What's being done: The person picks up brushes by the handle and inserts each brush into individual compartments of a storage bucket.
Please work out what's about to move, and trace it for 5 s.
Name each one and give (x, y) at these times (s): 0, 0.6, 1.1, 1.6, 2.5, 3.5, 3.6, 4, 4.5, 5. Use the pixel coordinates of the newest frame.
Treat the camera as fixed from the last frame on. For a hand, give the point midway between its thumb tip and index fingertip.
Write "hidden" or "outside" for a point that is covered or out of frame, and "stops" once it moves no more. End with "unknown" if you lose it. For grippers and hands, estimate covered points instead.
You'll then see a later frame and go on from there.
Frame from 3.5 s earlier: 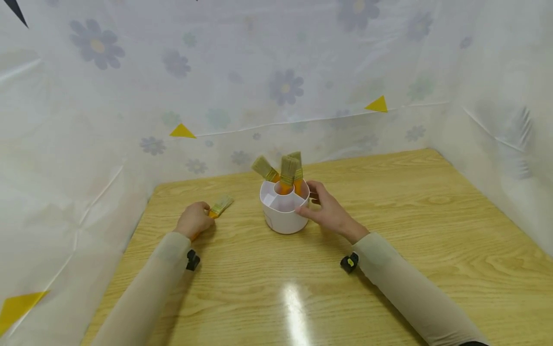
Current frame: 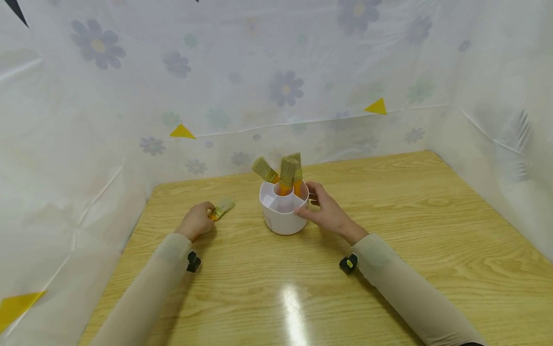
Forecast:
paintbrush with orange handle: (216, 213) (218, 212) (218, 210) (219, 207) (223, 204) (231, 201) (232, 201) (233, 201) (239, 199) (244, 197)
left hand: (215, 215) (215, 213) (217, 212) (218, 209) (224, 204) (232, 202) (232, 202) (234, 201) (240, 198) (246, 196)

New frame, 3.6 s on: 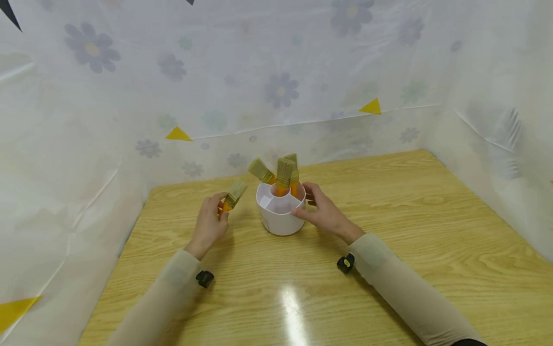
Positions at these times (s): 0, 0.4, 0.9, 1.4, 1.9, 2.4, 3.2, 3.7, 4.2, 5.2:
paintbrush with orange handle: (229, 203) (230, 203) (236, 201) (241, 198) (245, 197) (251, 194) (258, 185) (264, 179) (268, 176) (283, 173)
left hand: (229, 203) (231, 202) (237, 200) (242, 197) (247, 196) (252, 193) (258, 185) (265, 180) (271, 176) (284, 173)

